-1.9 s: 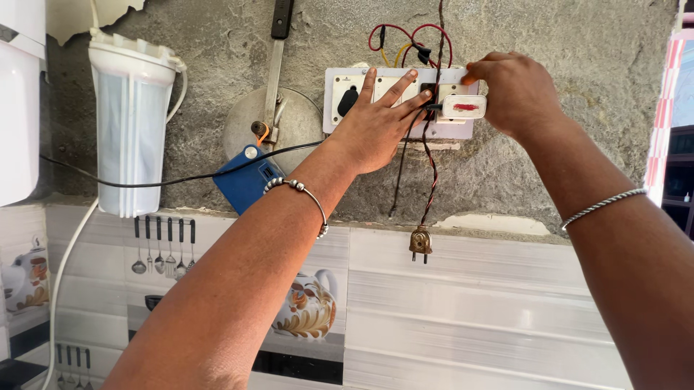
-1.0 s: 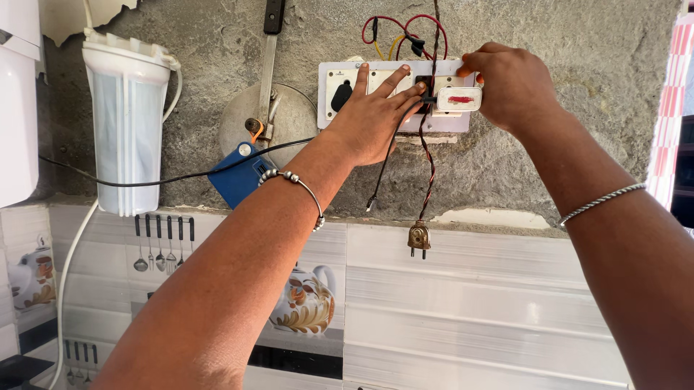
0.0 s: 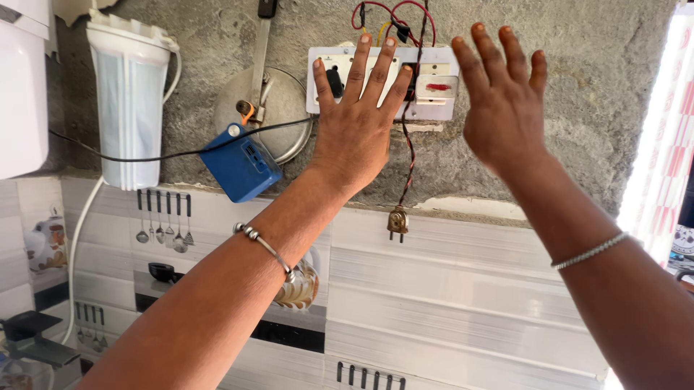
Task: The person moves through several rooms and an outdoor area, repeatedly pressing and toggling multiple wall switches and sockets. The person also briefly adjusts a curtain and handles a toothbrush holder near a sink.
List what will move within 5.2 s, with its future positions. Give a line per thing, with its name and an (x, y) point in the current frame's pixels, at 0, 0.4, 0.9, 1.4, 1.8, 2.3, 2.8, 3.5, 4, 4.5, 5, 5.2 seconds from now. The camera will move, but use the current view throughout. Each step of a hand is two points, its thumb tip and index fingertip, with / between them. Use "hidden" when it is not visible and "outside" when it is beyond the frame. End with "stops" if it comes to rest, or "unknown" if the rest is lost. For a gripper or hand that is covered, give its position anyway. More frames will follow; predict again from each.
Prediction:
left hand: (376, 122)/(407, 71) (386, 187)/(418, 141) (412, 220)/(397, 152) (484, 332)/(450, 242) outside/(635, 346) outside outside outside outside (673, 273)/(659, 245) (584, 254)/(575, 234) (537, 241)/(528, 224)
right hand: (496, 99)/(457, 43) (446, 182)/(432, 134) (426, 242)/(434, 167) (478, 317)/(498, 248) outside outside outside outside outside outside (600, 264)/(609, 239) (551, 250)/(556, 229)

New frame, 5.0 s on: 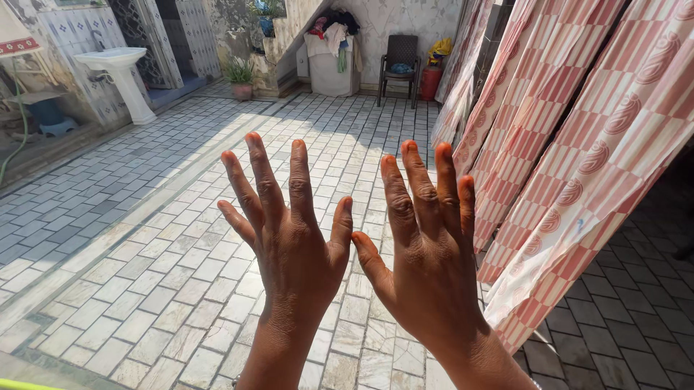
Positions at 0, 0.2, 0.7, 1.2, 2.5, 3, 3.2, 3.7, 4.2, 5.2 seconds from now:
left hand: (344, 199)/(298, 142) (301, 146)/(259, 104) (274, 94)/(247, 65) (267, 49)/(251, 24) (194, 15)/outside (159, 14)/(149, 0) (148, 11)/outside (134, 9)/outside (105, 7)/outside outside
right hand: (357, 237)/(389, 164) (314, 174)/(323, 115) (295, 93)/(295, 63) (278, 48)/(279, 22) (201, 16)/(199, 2) (171, 15)/(168, 3) (161, 9)/outside (138, 11)/(134, 2) (109, 7)/outside outside

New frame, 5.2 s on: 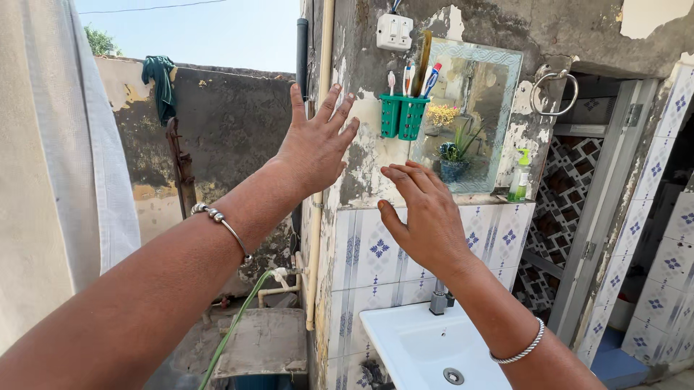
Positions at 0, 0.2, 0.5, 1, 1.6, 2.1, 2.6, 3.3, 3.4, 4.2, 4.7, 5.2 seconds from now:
left hand: (341, 161)/(352, 119) (345, 129)/(358, 97) (359, 103)/(367, 74) (391, 82)/(392, 60) (383, 72)/(390, 38) (383, 73)/(391, 38) (389, 65)/(397, 29) (384, 62)/(394, 28) (384, 63)/(394, 29) (387, 89)/(397, 59) (358, 211)/(369, 187) (318, 256)/(325, 233)
right hand: (384, 203)/(386, 168) (384, 155)/(383, 134) (405, 97)/(402, 81) (426, 44)/(415, 38) (425, 41)/(413, 31) (422, 52)/(410, 37) (428, 58)/(407, 37) (425, 39)/(411, 33) (425, 36)/(411, 32) (415, 145)/(408, 131) (411, 256)/(411, 243) (369, 287)/(366, 274)

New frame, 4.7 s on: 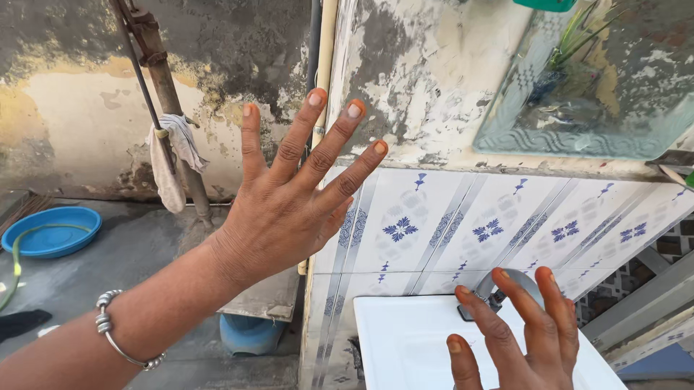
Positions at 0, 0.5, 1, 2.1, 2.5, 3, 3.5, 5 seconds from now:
left hand: (349, 197)/(383, 150) (258, 268)/(276, 226) (91, 228)/(106, 183) (261, 30)/outside (301, 26)/(313, 6) (331, 18)/(339, 4) (329, 9)/(336, 6) outside
right hand: (455, 332)/(463, 300) (348, 352)/(350, 318) (233, 279)/(244, 249) (269, 48)/(278, 31) (322, 12)/outside outside (337, 10)/outside outside

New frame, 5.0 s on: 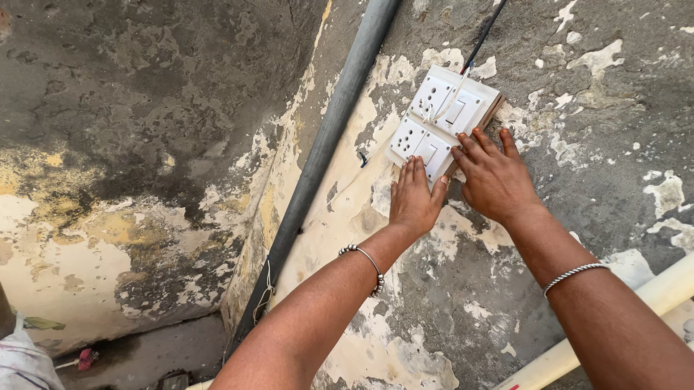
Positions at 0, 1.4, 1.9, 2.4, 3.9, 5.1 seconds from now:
left hand: (443, 178)/(416, 157) (458, 194)/(440, 151) (455, 190)/(441, 149) (449, 192)/(435, 150) outside unknown
right hand: (467, 176)/(456, 147) (463, 163)/(455, 137) (460, 145)/(457, 128) (449, 146)/(447, 123) outside unknown

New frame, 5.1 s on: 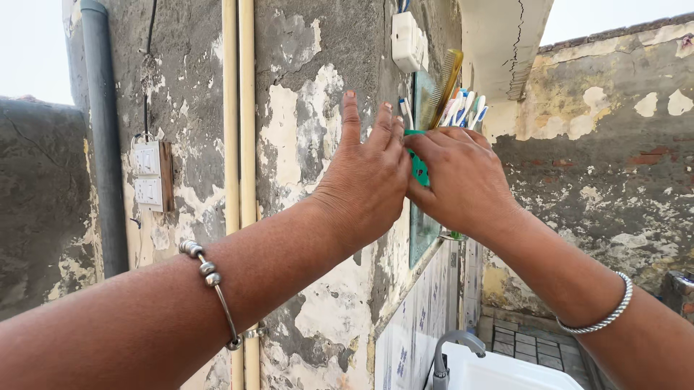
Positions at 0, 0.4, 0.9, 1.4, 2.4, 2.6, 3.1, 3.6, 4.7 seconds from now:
left hand: (391, 190)/(392, 146) (417, 112)/(431, 79) (403, 76)/(412, 50) (403, 81)/(416, 50) (409, 82)/(418, 52) (409, 82)/(417, 53) (409, 82)/(418, 53) (408, 84)/(416, 51) outside
right hand: (413, 174)/(415, 144) (474, 77)/(471, 40) (440, 58)/(438, 17) (431, 60)/(432, 18) (435, 60)/(425, 32) (434, 60)/(425, 32) (433, 61)/(422, 31) (442, 70)/(429, 28) outside

